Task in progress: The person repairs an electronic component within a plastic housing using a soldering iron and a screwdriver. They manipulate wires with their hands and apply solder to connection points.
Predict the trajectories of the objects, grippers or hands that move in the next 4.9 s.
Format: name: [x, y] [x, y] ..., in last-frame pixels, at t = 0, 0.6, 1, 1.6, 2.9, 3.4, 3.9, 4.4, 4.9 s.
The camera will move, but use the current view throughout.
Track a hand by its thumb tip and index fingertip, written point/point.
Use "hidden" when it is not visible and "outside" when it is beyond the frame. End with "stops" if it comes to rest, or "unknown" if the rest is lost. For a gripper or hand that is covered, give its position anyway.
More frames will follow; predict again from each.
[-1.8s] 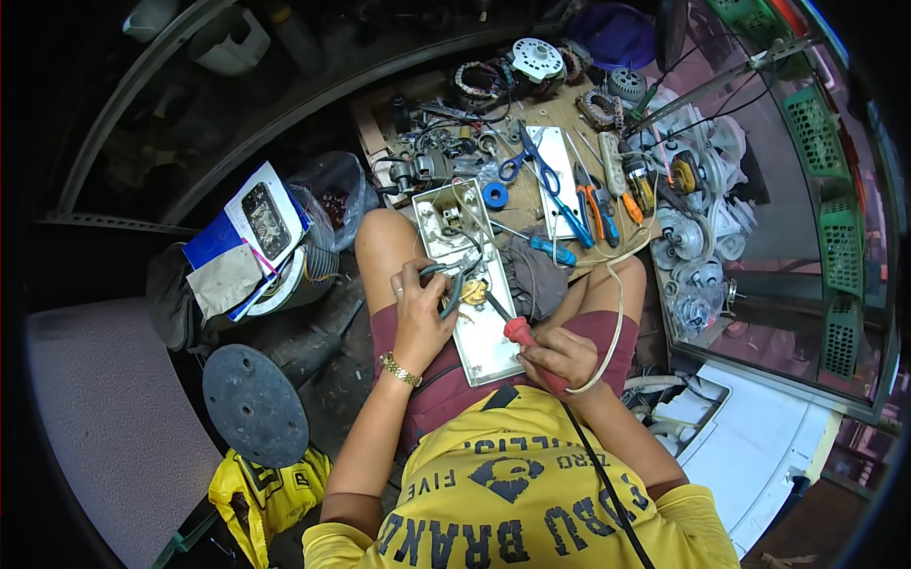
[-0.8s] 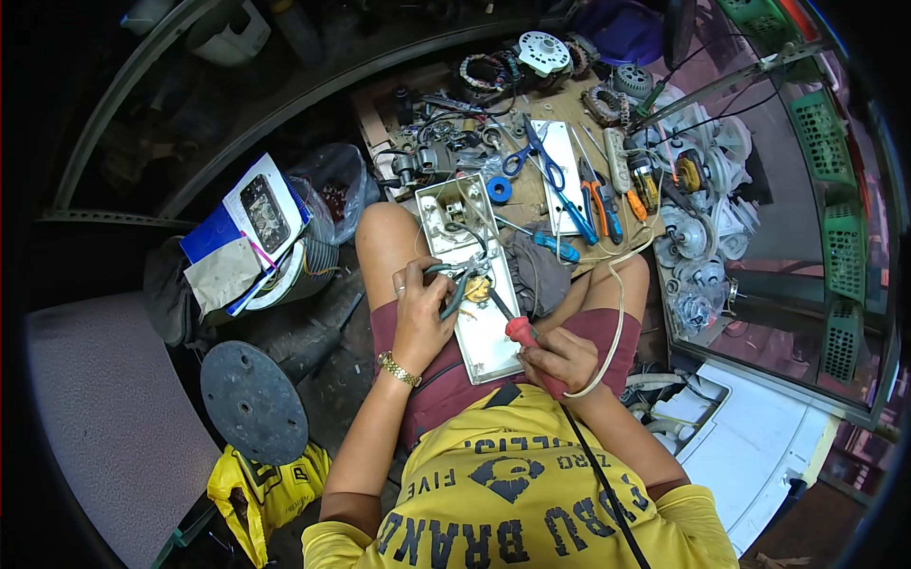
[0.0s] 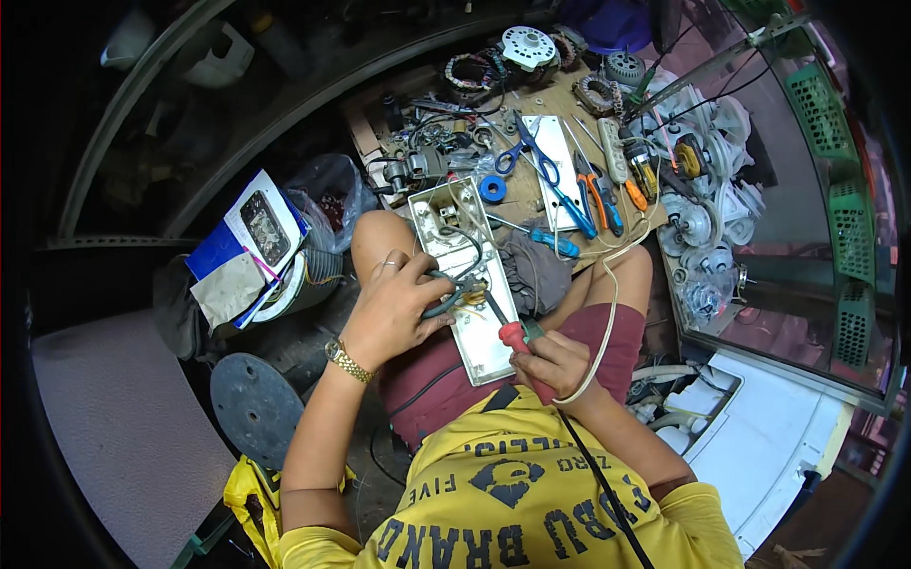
red-handled soldering iron: [517, 341] [517, 342] [516, 339] [517, 337] [515, 337] [518, 336] [520, 333] [546, 336] [540, 332]
dark green-handled pliers: [455, 290] [461, 292] [413, 272] [383, 260] [466, 287] [463, 281] [467, 280] hidden hidden
left hand: [444, 321]/[447, 288] [458, 311]/[453, 285] [388, 275]/[393, 286] [365, 266]/[359, 257] [463, 297]/[456, 282] [462, 283]/[454, 276] [466, 279]/[460, 275] stops
right hand: [518, 370]/[517, 361] [520, 372]/[517, 363] [517, 369]/[517, 360] [516, 360]/[517, 352] [516, 367]/[514, 357] [516, 364]/[519, 354] [515, 352]/[534, 351] [548, 353]/[557, 340] [536, 341]/[563, 344]

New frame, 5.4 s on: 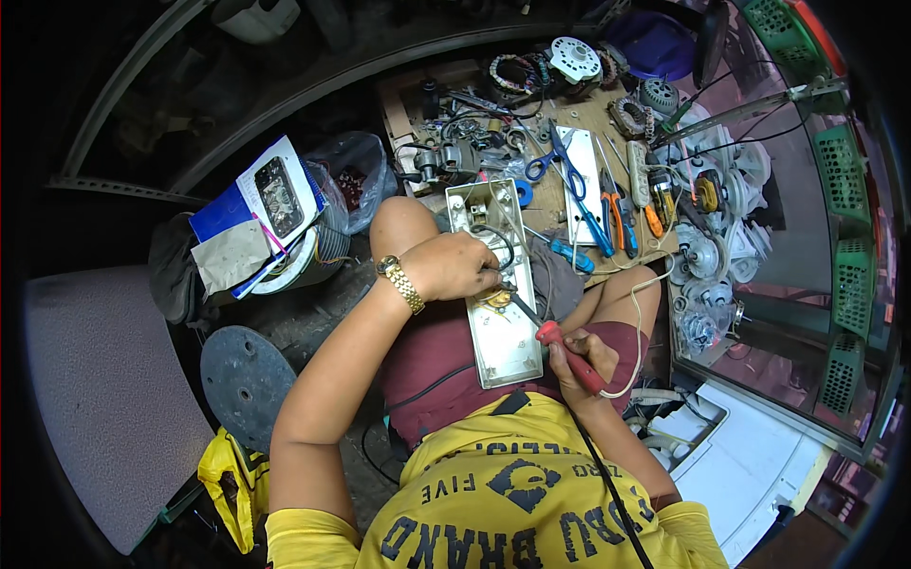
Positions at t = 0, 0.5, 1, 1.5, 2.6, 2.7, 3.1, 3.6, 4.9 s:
dark green-handled pliers: hidden hidden hidden hidden [468, 286] [468, 286] [424, 264] [300, 227] [456, 273]
left hand: [497, 280]/[485, 278] [497, 280]/[485, 278] [494, 284]/[482, 282] [491, 285]/[481, 282] [474, 292]/[471, 288] [473, 291]/[470, 288] [423, 270]/[421, 276] [301, 241]/[305, 245] [460, 296]/[451, 284]

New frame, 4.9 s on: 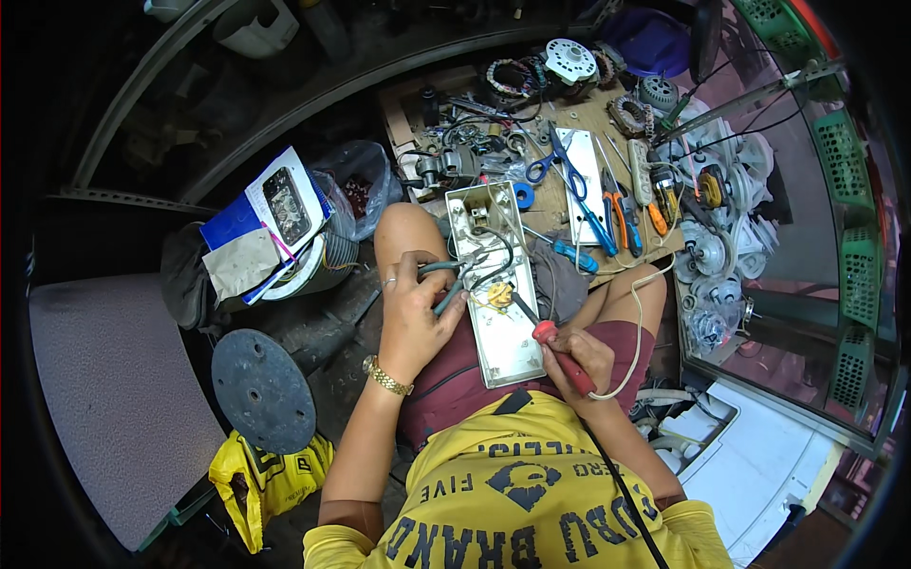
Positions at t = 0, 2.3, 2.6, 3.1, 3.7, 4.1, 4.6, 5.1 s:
red-handled soldering iron: [548, 336] [561, 339] [557, 339] [625, 296] [644, 270] [629, 283] [631, 289] [661, 268]
dark green-handled pliers: [455, 275] [471, 305] [466, 312] [288, 236] [448, 255] [431, 259] [484, 276] [423, 282]
left hand: [460, 297]/[451, 285] [475, 310]/[465, 308] [471, 315]/[465, 314] [289, 255]/[290, 255] [493, 298]/[452, 286] [479, 296]/[452, 284] [497, 299]/[481, 293] [430, 284]/[424, 284]
right hand: [543, 349]/[556, 348] [555, 355]/[565, 349] [552, 353]/[562, 348] [620, 307]/[628, 299] [651, 268]/[653, 268] [635, 284]/[639, 280] [636, 291]/[640, 288] [674, 279]/[671, 272]

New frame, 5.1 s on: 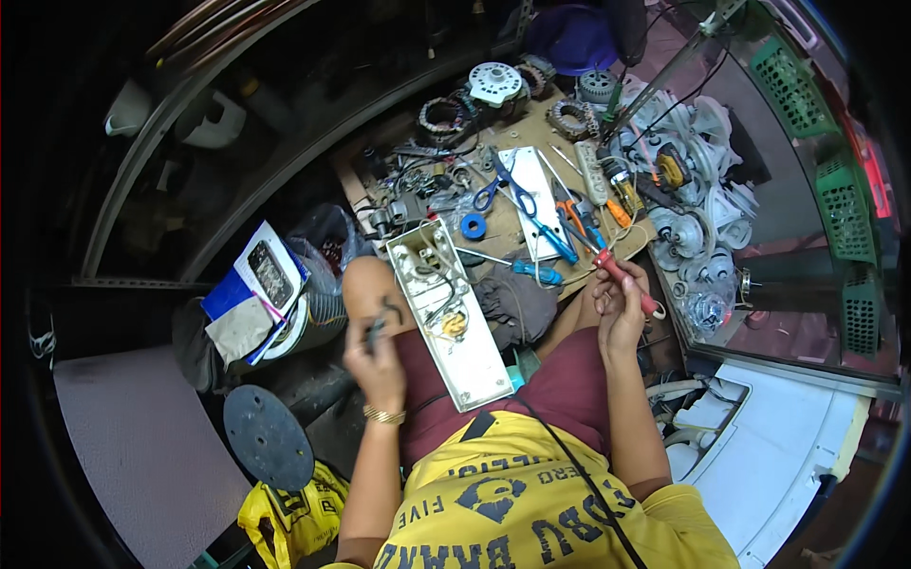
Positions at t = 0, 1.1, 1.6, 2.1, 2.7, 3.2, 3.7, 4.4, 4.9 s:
red-handled soldering iron: [608, 265] [581, 276] [576, 248] [554, 139] [546, 141] stops
dark green-handled pliers: [379, 324] [398, 306] [375, 326] [354, 349] [356, 351] [492, 305] [526, 269] hidden hidden
left hand: [383, 325]/[381, 326] [410, 330]/[397, 311] [386, 343]/[366, 318] [373, 365]/[353, 337] [373, 364]/[350, 339] [500, 362]/[473, 299] [439, 344]/[437, 332] [448, 329]/[443, 325] [451, 326]/[450, 324]
right hand: [623, 273]/[620, 266] [596, 283]/[602, 272] [602, 255]/[593, 250] [572, 143]/[565, 146] [532, 145]/[522, 146] [499, 298]/[483, 277] [522, 276]/[533, 256] [465, 325]/[469, 315] [470, 327]/[472, 318]

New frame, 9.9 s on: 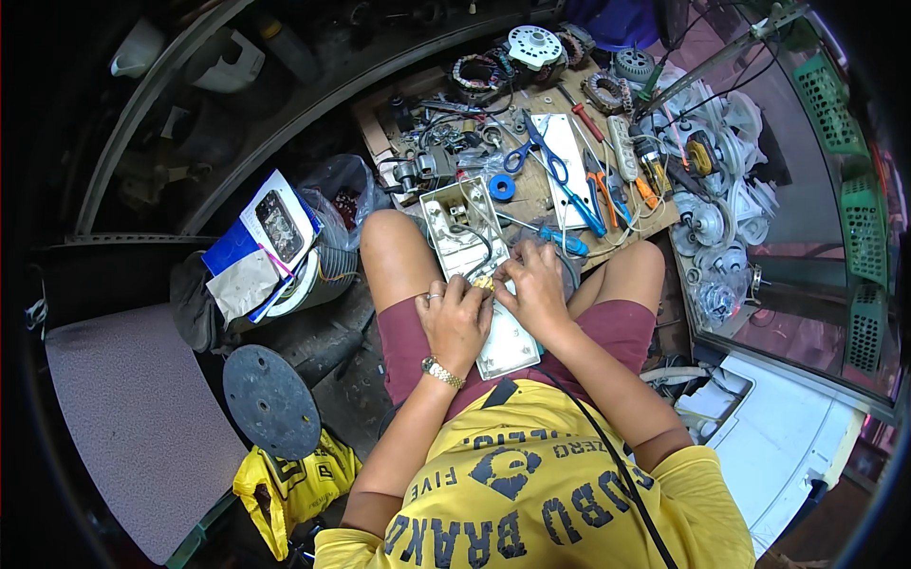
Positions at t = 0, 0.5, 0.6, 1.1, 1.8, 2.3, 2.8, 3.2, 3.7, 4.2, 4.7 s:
red-handled soldering iron: [581, 111] [581, 111] [581, 111] [581, 111] [577, 112] [624, 121] [579, 287] [564, 289] stops
left hand: [486, 301]/[482, 299] [484, 300]/[481, 296] [485, 300]/[481, 296] [483, 302]/[478, 294] [410, 272]/[426, 255] [449, 261]/[452, 252] [476, 286]/[471, 280] stops
right hand: [501, 287]/[503, 278] [500, 279]/[504, 272] [499, 281]/[503, 273] [514, 260]/[522, 246] [591, 131]/[594, 125] [639, 148]/[645, 139] [600, 303]/[606, 288] [585, 304]/[592, 290] stops

